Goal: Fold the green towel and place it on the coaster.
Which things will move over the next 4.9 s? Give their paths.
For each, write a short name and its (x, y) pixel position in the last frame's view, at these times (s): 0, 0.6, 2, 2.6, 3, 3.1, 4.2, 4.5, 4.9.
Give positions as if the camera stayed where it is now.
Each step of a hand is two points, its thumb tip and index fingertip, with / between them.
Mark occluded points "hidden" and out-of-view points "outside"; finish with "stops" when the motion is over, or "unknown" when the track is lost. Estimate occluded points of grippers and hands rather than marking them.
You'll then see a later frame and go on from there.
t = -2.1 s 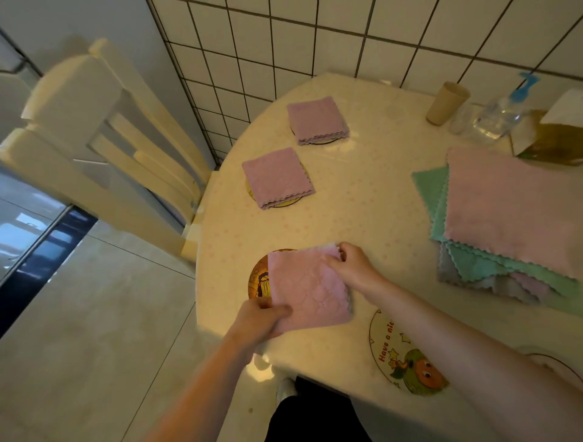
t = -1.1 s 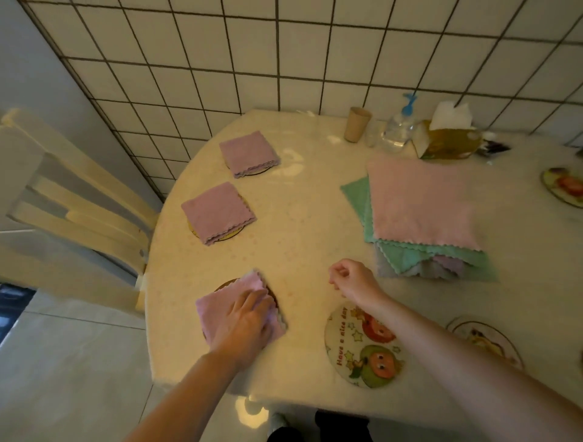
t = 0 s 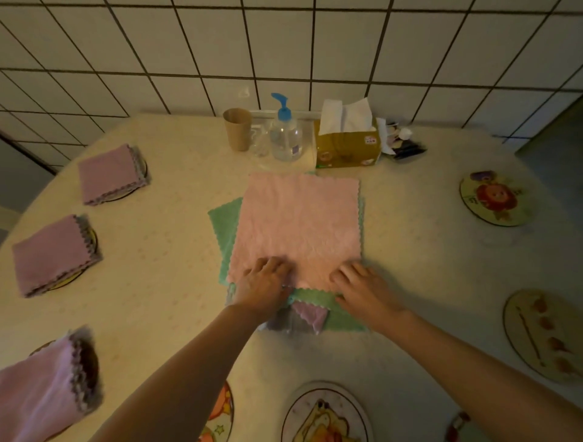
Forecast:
pink and green two-sided towel: (299, 230) (295, 201) outside (181, 414) (189, 404) (189, 403) (171, 419) (169, 420) (169, 423)
left hand: (294, 285)/(293, 260) (232, 240)/(242, 223) outside (122, 368)/(123, 383) (125, 359)/(131, 366) (124, 358)/(133, 361) outside/(123, 423) outside/(117, 425) outside/(118, 430)
right hand: (347, 303)/(343, 291) (344, 214)/(340, 211) outside (277, 380)/(277, 381) (279, 370)/(283, 371) (279, 369)/(284, 371) outside outside/(226, 431) outside/(243, 441)

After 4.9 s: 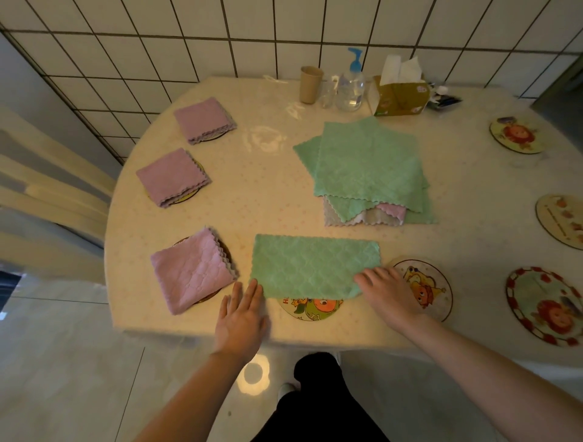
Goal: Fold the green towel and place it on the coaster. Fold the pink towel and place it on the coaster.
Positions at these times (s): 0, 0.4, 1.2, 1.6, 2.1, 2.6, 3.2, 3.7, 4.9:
pink and green two-sided towel: (315, 267) (325, 277) (334, 310) (323, 297) (314, 296) (313, 296) (312, 297) (310, 280) (295, 279)
left hand: (265, 317)/(256, 295) (357, 329)/(353, 292) (358, 357)/(363, 336) (311, 302)/(317, 308) (290, 306)/(300, 304) (310, 315)/(282, 290) (291, 302)/(271, 290) (288, 287)/(277, 282) (391, 215)/(385, 192)
right hand: (386, 309)/(364, 287) (384, 318)/(373, 317) (400, 307)/(360, 316) (342, 279)/(338, 280) (324, 267)/(329, 272) (317, 278)/(323, 254) (334, 287)/(349, 289) (336, 274)/(344, 273) (423, 226)/(424, 210)

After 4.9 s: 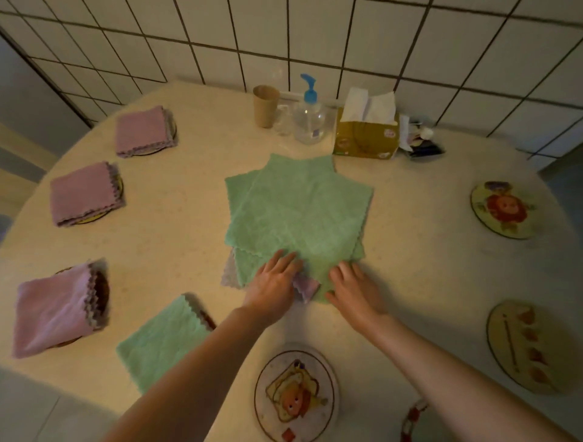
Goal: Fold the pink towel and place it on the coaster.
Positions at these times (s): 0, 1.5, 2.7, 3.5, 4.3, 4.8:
pink and green two-sided towel: (301, 219) (313, 301) (320, 396) (324, 408) (320, 398) (314, 404)
left hand: (296, 289)/(301, 257) (239, 359)/(260, 335) (254, 361)/(251, 371) (281, 426)/(284, 397) outside/(247, 428) outside/(349, 438)
right hand: (335, 308)/(340, 291) (396, 382)/(385, 364) (403, 403)/(404, 395) outside/(402, 426) outside outside

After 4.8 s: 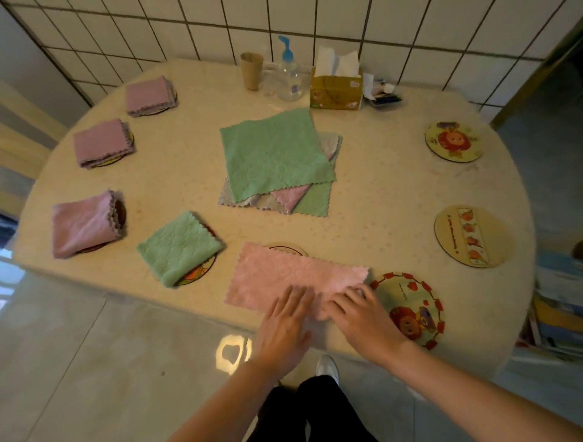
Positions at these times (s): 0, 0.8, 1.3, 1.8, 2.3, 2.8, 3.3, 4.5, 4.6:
pink and green two-sided towel: (293, 281) (283, 308) (269, 297) (268, 295) (272, 294) (269, 295) (282, 272) stops
left hand: (312, 329)/(317, 289) (291, 344)/(299, 330) (246, 308)/(254, 307) (234, 308)/(233, 321) (252, 304)/(238, 283) (247, 289)/(241, 283) (254, 268)/(250, 260) (261, 195)/(260, 183) (260, 198)/(260, 187)
right hand: (344, 315)/(329, 310) (340, 321)/(312, 322) (287, 277)/(301, 283) (286, 272)/(301, 281) (284, 299)/(302, 280) (291, 287)/(300, 287) (305, 264)/(312, 261) (318, 190)/(313, 180) (313, 183)/(309, 176)

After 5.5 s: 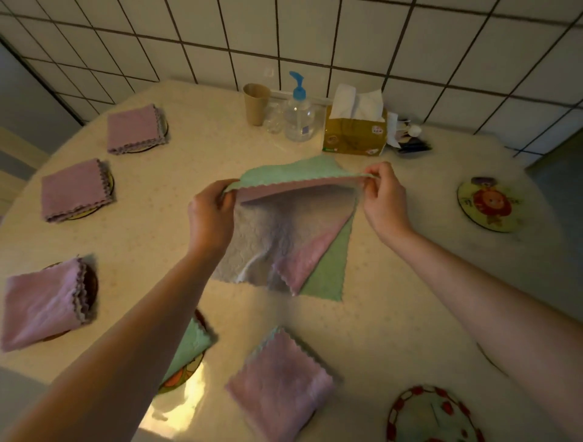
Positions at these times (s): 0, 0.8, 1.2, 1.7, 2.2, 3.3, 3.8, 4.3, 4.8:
pink and green two-sided towel: (299, 177) (452, 391) (450, 390) (422, 358) (420, 352) (424, 356) (423, 354) (437, 363) (459, 441)
left hand: (229, 193)/(237, 182) outside (386, 425)/(386, 441) (358, 342)/(358, 353) (355, 330)/(349, 334) (387, 434)/(382, 390) outside/(379, 400) (376, 431)/(387, 403) outside
right hand: (368, 177)/(365, 173) outside (550, 404)/(549, 402) (492, 316)/(491, 318) (486, 310)/(490, 314) (523, 411)/(488, 380) (521, 404)/(490, 380) (530, 405)/(521, 406) outside

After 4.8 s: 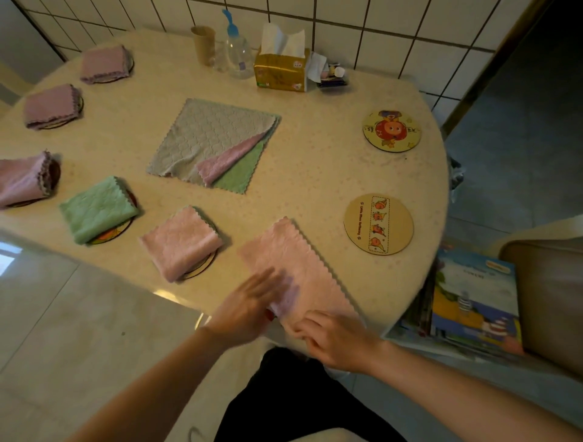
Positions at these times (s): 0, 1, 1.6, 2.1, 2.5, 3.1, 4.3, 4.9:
pink and green two-sided towel: (301, 276) (285, 267) (283, 263) (284, 263) (285, 263) (280, 264) (297, 291) (297, 291)
left hand: (268, 309)/(291, 284) (269, 286)/(268, 307) (241, 245)/(246, 251) (250, 259)/(246, 240) (274, 278)/(269, 243) (258, 254)/(253, 260) (235, 269)/(240, 267) (184, 192)/(195, 169)
right hand: (306, 340)/(297, 334) (320, 292)/(303, 273) (291, 237)/(294, 243) (294, 235)/(306, 229) (298, 257)/(313, 249) (303, 256)/(309, 253) (328, 274)/(324, 269) (236, 166)/(227, 155)

